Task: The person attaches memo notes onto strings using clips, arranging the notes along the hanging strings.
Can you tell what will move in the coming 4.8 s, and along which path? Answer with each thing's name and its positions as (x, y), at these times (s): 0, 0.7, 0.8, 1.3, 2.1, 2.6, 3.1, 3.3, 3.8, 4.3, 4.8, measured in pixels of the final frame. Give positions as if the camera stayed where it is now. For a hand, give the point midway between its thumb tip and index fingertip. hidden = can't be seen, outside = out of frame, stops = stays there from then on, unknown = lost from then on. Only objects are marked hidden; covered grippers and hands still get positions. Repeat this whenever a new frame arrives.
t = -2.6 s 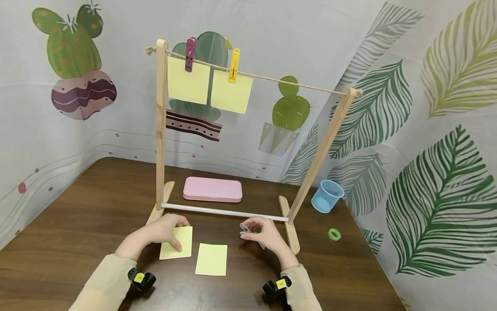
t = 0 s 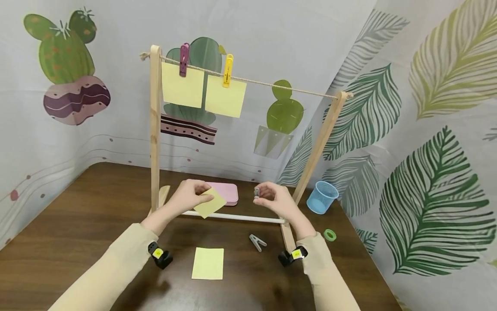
yellow memo note: (210, 203) (247, 169) (251, 164) (261, 137) (265, 111) (262, 111) (261, 106) stops
gray clothespin: (257, 194) (265, 139) (266, 131) (277, 91) (273, 69) (269, 72) (266, 79) (265, 81) (264, 83) (266, 81) (268, 80)
left hand: (213, 195) (250, 162) (253, 156) (262, 128) (261, 100) (256, 99) (255, 96) (256, 96) (255, 95) (255, 98) (253, 105)
right hand: (255, 196) (265, 140) (265, 131) (280, 85) (276, 58) (270, 61) (266, 67) (266, 69) (265, 71) (266, 67) (271, 63)

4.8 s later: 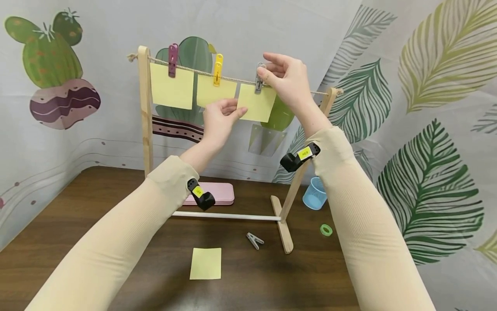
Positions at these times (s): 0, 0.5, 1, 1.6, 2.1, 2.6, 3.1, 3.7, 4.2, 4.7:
left hand: (245, 103) (242, 105) (239, 113) (229, 140) (225, 177) (217, 203) (219, 225) (218, 248) (214, 256) (212, 257)
right hand: (260, 61) (260, 61) (271, 63) (283, 105) (276, 158) (261, 198) (253, 220) (255, 238) (256, 246) (257, 247)

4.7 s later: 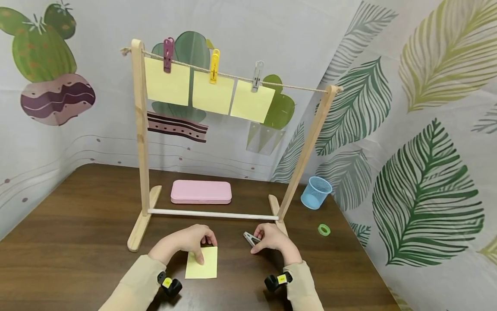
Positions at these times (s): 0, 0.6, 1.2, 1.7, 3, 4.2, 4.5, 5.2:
gray clothespin: (252, 239) (250, 235) (248, 232) (249, 231) (248, 229) (252, 228) stops
right hand: (254, 247) (253, 241) (251, 237) (252, 233) (253, 229) (252, 223) stops

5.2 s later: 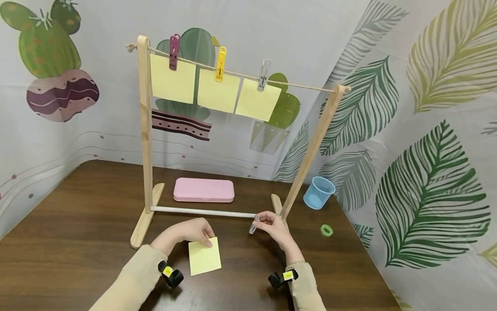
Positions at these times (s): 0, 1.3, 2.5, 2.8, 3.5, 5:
yellow memo note: (205, 257) (248, 198) (296, 131) (295, 122) (296, 109) (297, 110)
gray clothespin: (255, 225) (280, 178) (313, 76) (315, 74) (310, 78) (304, 88)
left hand: (213, 246) (251, 186) (295, 117) (292, 108) (291, 95) (289, 99)
right hand: (256, 221) (282, 176) (318, 68) (319, 64) (313, 66) (305, 76)

